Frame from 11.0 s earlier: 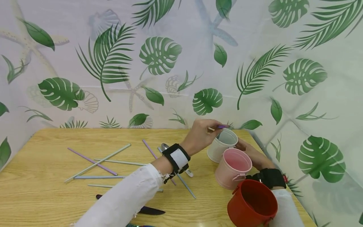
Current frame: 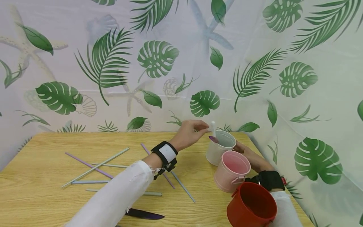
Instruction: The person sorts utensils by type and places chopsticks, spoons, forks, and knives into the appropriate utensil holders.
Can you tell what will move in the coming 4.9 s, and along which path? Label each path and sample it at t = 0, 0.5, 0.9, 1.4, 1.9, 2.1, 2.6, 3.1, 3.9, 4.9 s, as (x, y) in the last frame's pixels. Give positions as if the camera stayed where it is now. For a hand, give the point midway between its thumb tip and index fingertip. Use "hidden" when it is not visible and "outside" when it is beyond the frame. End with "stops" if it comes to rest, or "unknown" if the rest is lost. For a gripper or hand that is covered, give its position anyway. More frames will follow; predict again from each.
left hand: (212, 128) (203, 136) (190, 136) (171, 141) (165, 139) (162, 139) (157, 138) (137, 127) (118, 138) (119, 155)
right hand: (224, 141) (226, 142) (230, 142) (237, 141) (246, 146) (245, 148) (242, 155) (241, 156) stops

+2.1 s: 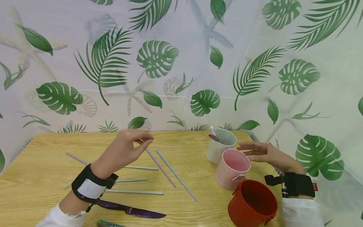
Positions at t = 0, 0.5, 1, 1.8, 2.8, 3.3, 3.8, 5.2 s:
pale green chopstick: (97, 166) (97, 166) (97, 166) (97, 166) (97, 166) (98, 163) (99, 164) (152, 124)
left hand: (161, 139) (156, 138) (137, 127) (118, 138) (120, 155) (119, 156) (120, 156) (162, 126)
right hand: (245, 148) (242, 155) (241, 156) stops

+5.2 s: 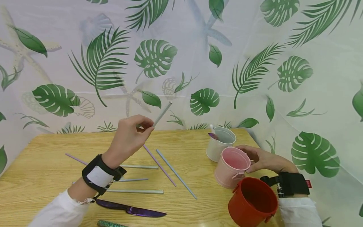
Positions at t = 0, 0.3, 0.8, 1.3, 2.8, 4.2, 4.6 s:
pale green chopstick: (152, 126) (175, 123) (207, 125) (232, 137) (226, 152) (221, 153) (221, 155)
left hand: (162, 126) (183, 123) (212, 125) (234, 138) (228, 151) (218, 147) (195, 140)

